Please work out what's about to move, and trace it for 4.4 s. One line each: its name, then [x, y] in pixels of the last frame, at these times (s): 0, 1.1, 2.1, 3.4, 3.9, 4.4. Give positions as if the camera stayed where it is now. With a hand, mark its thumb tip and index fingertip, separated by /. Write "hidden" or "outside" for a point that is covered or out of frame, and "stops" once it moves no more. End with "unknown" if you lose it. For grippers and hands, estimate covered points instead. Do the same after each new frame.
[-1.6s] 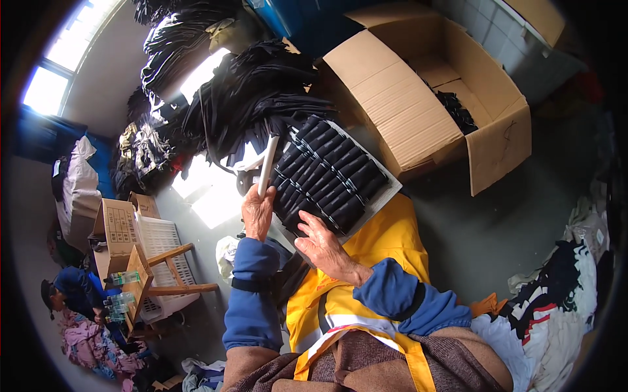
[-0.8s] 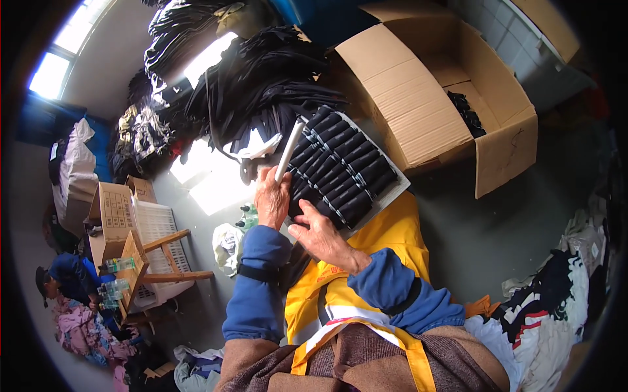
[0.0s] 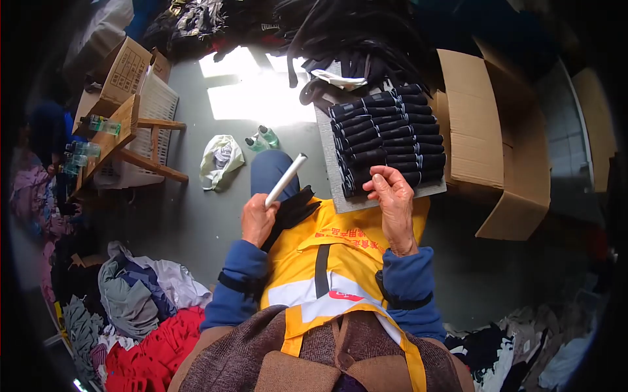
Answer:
white plastic tube: [284, 182] [270, 187] [288, 182] [307, 168] [291, 182] [280, 186]
left hand: [278, 203]/[273, 200] [271, 206]/[268, 205] [316, 208]/[322, 194] [325, 209]/[316, 199] [321, 207]/[311, 200] [317, 208]/[304, 206]
right hand: [375, 177]/[371, 169] [334, 200]/[329, 200] [333, 207]/[320, 208] [329, 216]/[335, 212] [333, 211]/[335, 202] [344, 201]/[343, 196]

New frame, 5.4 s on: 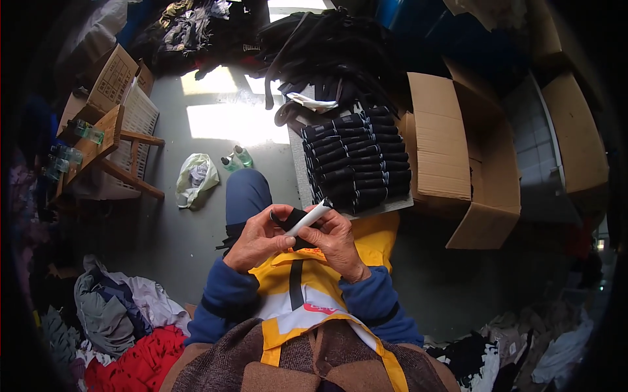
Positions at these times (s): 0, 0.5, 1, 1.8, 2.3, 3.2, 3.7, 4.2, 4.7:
white plastic tube: [302, 224] [297, 226] [297, 230] [281, 234] [280, 217] [270, 217] [270, 221] [278, 217] [277, 214]
black fabric strip: [297, 223] [298, 225] [302, 228] [303, 227] [309, 219] [304, 220] [305, 221] [310, 221] [313, 219]
left hand: [293, 234]/[291, 212] [289, 237]/[284, 225] [286, 242]/[280, 233] [291, 237]/[282, 230] [306, 227]/[299, 214] [292, 224]/[287, 213] [288, 228]/[281, 210] [295, 222]/[287, 208] [300, 222]/[289, 202]
right hand: [302, 230]/[303, 212] [305, 224]/[309, 204] [309, 222]/[317, 206] [312, 219]/[315, 204] [321, 216]/[325, 206] [316, 221]/[328, 199] [319, 222]/[328, 198] [324, 225]/[337, 200] [336, 209]/[343, 184]

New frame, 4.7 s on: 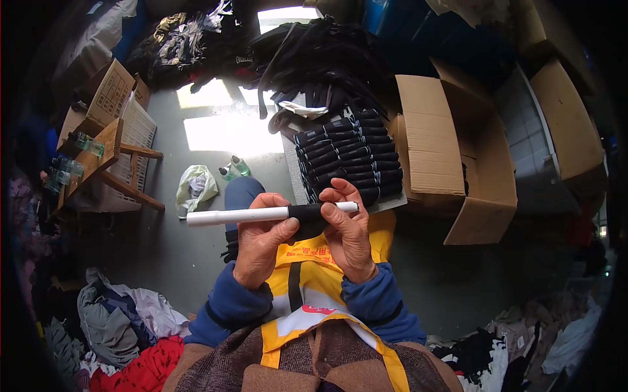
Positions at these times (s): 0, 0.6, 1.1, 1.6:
white plastic tube: [273, 214] [274, 201] [336, 192] [423, 255]
black fabric strip: [307, 217] [303, 214] [346, 209] hidden
left hand: [296, 220]/[284, 201] [295, 213]/[292, 192] [344, 207]/[352, 203] [414, 247]/[418, 245]
right hand: [329, 206]/[335, 183] [327, 207]/[340, 177] [367, 206]/[370, 196] [427, 261]/[428, 255]

